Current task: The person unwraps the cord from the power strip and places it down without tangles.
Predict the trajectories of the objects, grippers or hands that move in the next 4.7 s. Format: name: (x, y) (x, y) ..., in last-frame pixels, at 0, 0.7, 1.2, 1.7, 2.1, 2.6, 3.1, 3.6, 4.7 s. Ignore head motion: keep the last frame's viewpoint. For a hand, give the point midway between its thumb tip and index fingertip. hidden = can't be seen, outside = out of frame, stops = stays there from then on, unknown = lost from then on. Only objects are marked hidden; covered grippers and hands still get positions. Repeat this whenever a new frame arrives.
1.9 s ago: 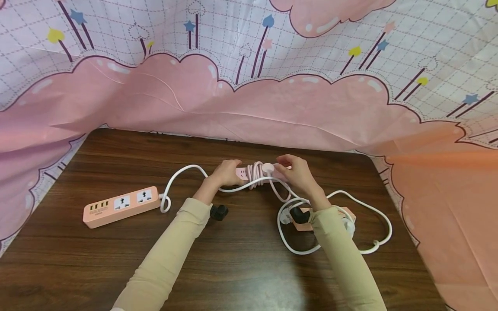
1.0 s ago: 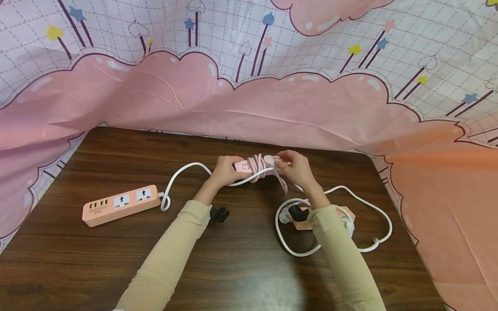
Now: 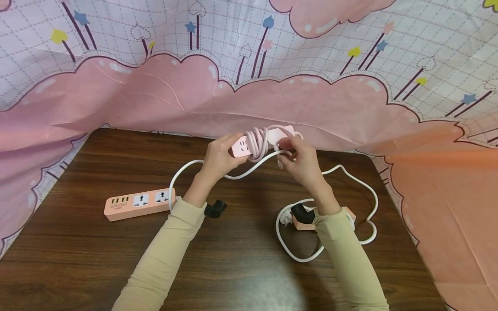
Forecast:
pink power strip: (262, 141) (252, 133) (257, 140) (261, 154) (262, 162) (260, 168) (244, 150) (247, 146) (253, 160)
left hand: (249, 147) (240, 142) (245, 148) (251, 161) (251, 166) (248, 170) (230, 158) (228, 153) (229, 164)
right hand: (282, 149) (270, 186) (275, 168) (276, 149) (274, 161) (273, 167) (281, 180) (267, 209) (269, 158)

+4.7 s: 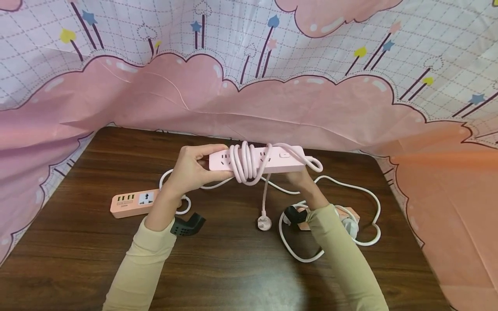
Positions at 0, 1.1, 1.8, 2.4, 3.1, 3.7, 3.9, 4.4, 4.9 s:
pink power strip: (257, 160) (233, 146) (234, 158) (213, 139) (224, 149) (241, 157) (242, 156) (242, 161) (239, 170)
left hand: (233, 163) (210, 152) (214, 161) (193, 147) (201, 153) (219, 160) (220, 160) (218, 163) (215, 170)
right hand: (273, 158) (294, 167) (354, 137) (357, 210) (332, 256) (265, 204) (242, 205) (257, 188) (282, 170)

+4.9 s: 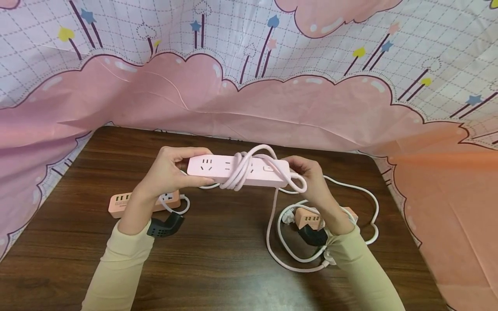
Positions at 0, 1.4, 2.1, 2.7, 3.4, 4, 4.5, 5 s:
pink power strip: (239, 170) (221, 161) (204, 140) (216, 146) (222, 155) (213, 151) (209, 147) (217, 173)
left hand: (215, 170) (201, 163) (182, 147) (191, 152) (197, 159) (193, 156) (185, 154) (194, 171)
right hand: (282, 170) (343, 154) (312, 240) (279, 240) (254, 184) (299, 171) (283, 185) (322, 139)

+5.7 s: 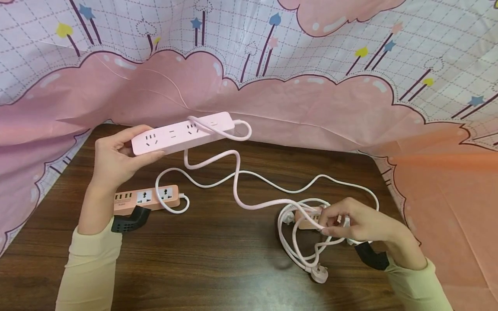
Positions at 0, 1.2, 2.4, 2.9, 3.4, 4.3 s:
pink power strip: (184, 134) (196, 139) (181, 150) (139, 147) (132, 157) (132, 172)
left hand: (163, 143) (173, 147) (160, 155) (124, 155) (119, 163) (119, 179)
right hand: (326, 232) (266, 196) (298, 149) (305, 153) (266, 168) (246, 177)

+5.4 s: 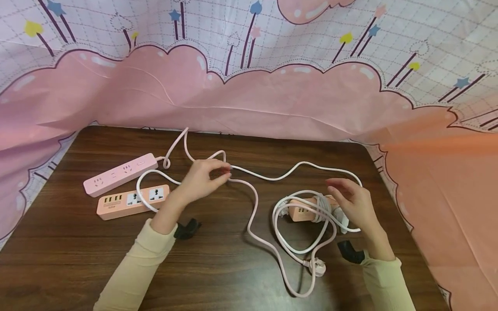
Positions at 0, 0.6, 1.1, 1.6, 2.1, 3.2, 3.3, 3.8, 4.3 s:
left hand: (234, 172) (304, 196) (308, 205) (309, 204) (304, 211) (307, 205) (310, 205) (300, 190) (307, 203)
right hand: (330, 185) (344, 194) (343, 198) (345, 201) stops

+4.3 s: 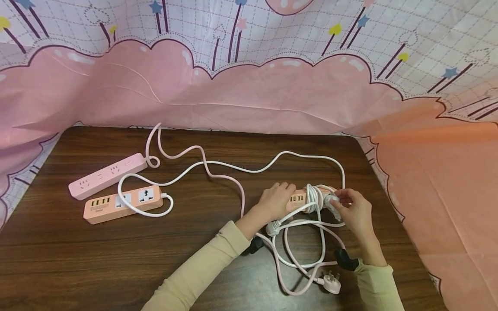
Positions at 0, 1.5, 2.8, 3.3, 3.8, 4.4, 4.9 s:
orange power strip wrapped in white cord: (310, 199) (264, 152) (249, 180) (238, 180) (225, 169) (220, 164) (227, 167)
left hand: (300, 199) (248, 155) (234, 183) (223, 183) (210, 173) (203, 169) (210, 170)
right hand: (335, 197) (290, 137) (269, 176) (259, 175) (250, 165) (253, 158) (258, 162)

